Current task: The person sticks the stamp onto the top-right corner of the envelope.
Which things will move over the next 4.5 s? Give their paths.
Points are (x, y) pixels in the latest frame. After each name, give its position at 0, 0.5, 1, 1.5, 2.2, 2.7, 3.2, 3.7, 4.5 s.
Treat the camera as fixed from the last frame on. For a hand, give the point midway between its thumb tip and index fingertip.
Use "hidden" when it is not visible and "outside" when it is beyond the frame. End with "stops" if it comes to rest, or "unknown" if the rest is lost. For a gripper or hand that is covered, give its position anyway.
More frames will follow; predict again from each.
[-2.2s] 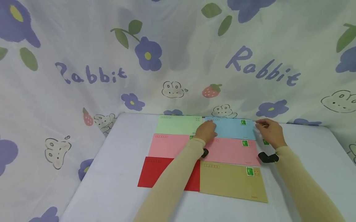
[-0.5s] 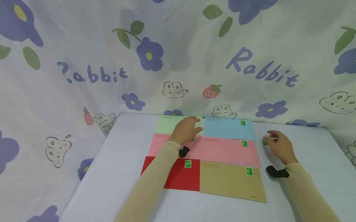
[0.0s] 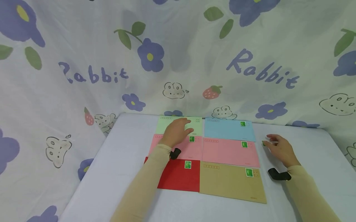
left hand: (186, 126) (178, 127) (171, 128) (165, 126) stops

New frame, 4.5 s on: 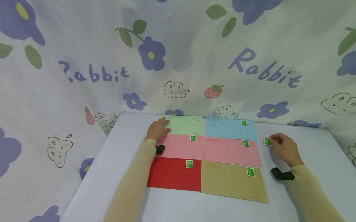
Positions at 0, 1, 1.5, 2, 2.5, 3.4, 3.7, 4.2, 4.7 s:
green postage stamp: (268, 142) (258, 136) (251, 132) (243, 130) (236, 128) (225, 126) (222, 125) (216, 124) (210, 123)
right hand: (266, 139) (257, 133) (250, 130) (242, 127) (235, 126) (223, 124) (220, 122) (214, 122) (208, 120)

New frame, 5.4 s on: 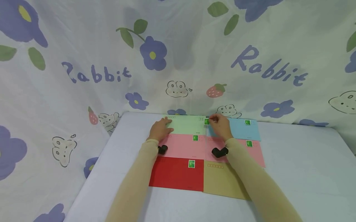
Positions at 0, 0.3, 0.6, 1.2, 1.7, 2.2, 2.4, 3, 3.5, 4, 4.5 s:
green postage stamp: (207, 121) (204, 122) (202, 121) (199, 119) stops
right hand: (203, 119) (200, 118) (198, 118) (195, 117) stops

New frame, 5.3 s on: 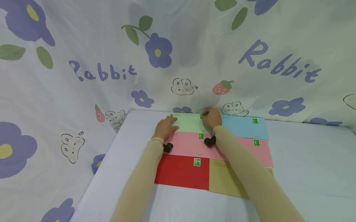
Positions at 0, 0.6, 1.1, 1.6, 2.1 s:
right hand: (197, 116) (197, 114) (201, 114) (206, 114) (216, 112)

